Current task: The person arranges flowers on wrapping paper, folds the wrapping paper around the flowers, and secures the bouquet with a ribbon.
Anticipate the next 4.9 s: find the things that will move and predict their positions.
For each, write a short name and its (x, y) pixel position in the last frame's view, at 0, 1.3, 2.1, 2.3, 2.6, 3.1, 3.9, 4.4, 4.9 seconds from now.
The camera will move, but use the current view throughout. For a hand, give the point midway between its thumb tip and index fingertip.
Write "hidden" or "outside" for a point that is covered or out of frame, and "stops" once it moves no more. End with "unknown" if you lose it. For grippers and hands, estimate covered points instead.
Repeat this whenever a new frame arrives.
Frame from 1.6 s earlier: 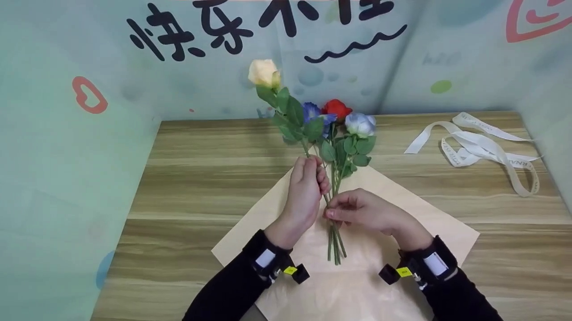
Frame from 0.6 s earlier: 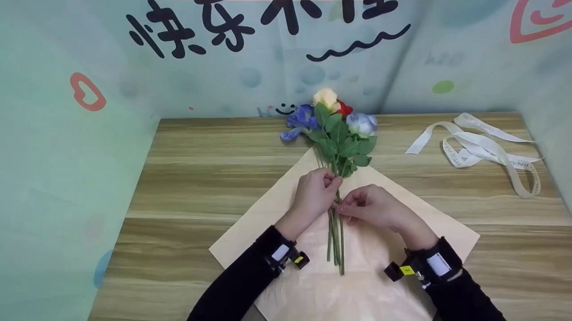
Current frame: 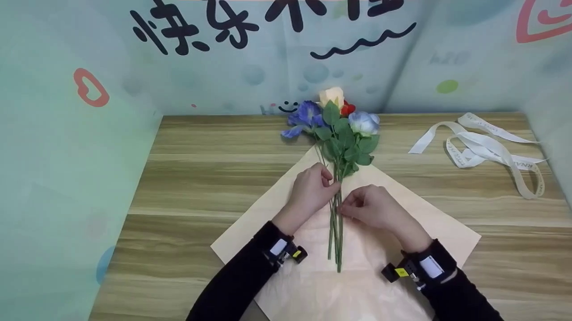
peach and green wrapping paper: (345, 248) (343, 247) (345, 248) (344, 247) (342, 246) (342, 248) (345, 248) (345, 243) (344, 232)
left hand: (333, 174) (295, 225) (283, 271) (285, 266) (282, 262) (276, 271) (278, 256) (262, 260) (255, 258)
right hand: (339, 204) (381, 247) (401, 278) (399, 276) (398, 274) (397, 280) (404, 265) (418, 261) (417, 267)

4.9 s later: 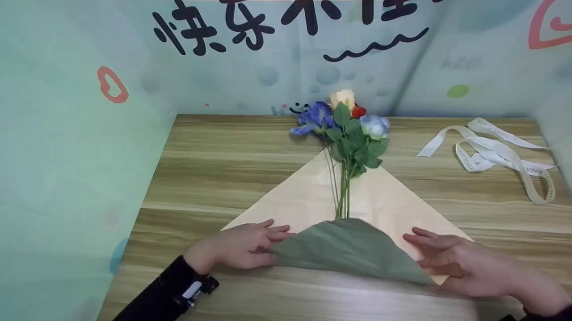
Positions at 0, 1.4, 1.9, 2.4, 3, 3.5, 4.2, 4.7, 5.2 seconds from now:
left hand: (264, 252) (276, 227) (275, 233) (292, 225) (335, 239) (323, 240) (273, 234) (259, 233) (291, 229)
right hand: (423, 267) (435, 270) (438, 263) (409, 230) (356, 244) (369, 252) (421, 254) (432, 256) (402, 243)

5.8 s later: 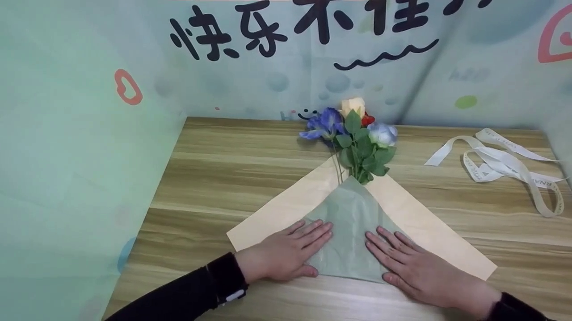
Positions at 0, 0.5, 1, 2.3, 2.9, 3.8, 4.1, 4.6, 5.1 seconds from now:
peach and green wrapping paper: (356, 235) (355, 234) (355, 234) (354, 233) (354, 232) (358, 233) (362, 233) (371, 233) (374, 233)
left hand: (322, 246) (290, 241) unknown
right hand: (375, 255) (404, 266) (433, 267) (342, 241) stops

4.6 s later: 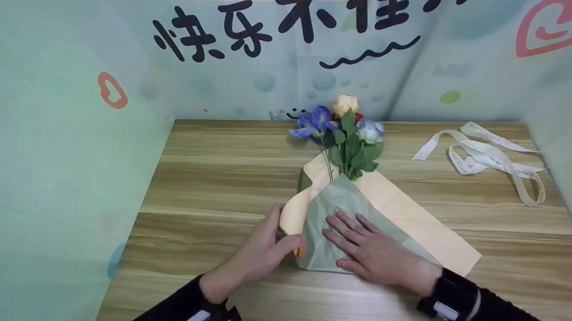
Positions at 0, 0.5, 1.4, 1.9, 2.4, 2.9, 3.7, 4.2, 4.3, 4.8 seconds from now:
peach and green wrapping paper: (359, 228) (363, 228) (361, 228) (359, 228) (366, 228) (368, 229) stops
left hand: (299, 214) (308, 228) (318, 226) (308, 233) (339, 235) (340, 241) (347, 270) (346, 272) (346, 271) (336, 258)

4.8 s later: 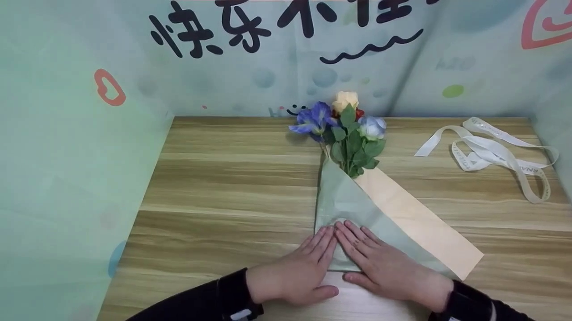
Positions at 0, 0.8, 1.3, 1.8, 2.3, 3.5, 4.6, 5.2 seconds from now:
left hand: (337, 256) (322, 280) (339, 206) (332, 188) (326, 169) (329, 232) (328, 185) (344, 228)
right hand: (340, 248) (339, 255) (340, 256) (339, 256) (339, 258) (359, 275) (374, 286) (376, 290)

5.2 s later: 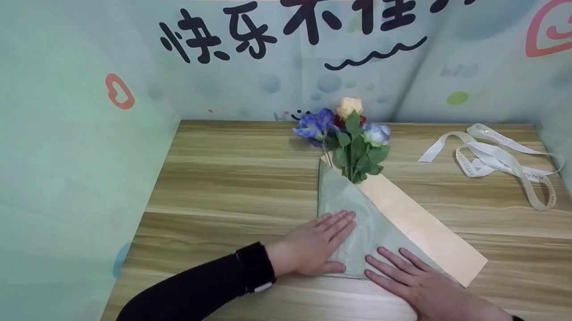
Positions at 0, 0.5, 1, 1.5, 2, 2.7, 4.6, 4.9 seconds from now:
left hand: (347, 233) (330, 241) (330, 242) (338, 251) (338, 252) unknown
right hand: (379, 295) (385, 296) (415, 259) (462, 247) (470, 251) (464, 247) (419, 256) (397, 260)

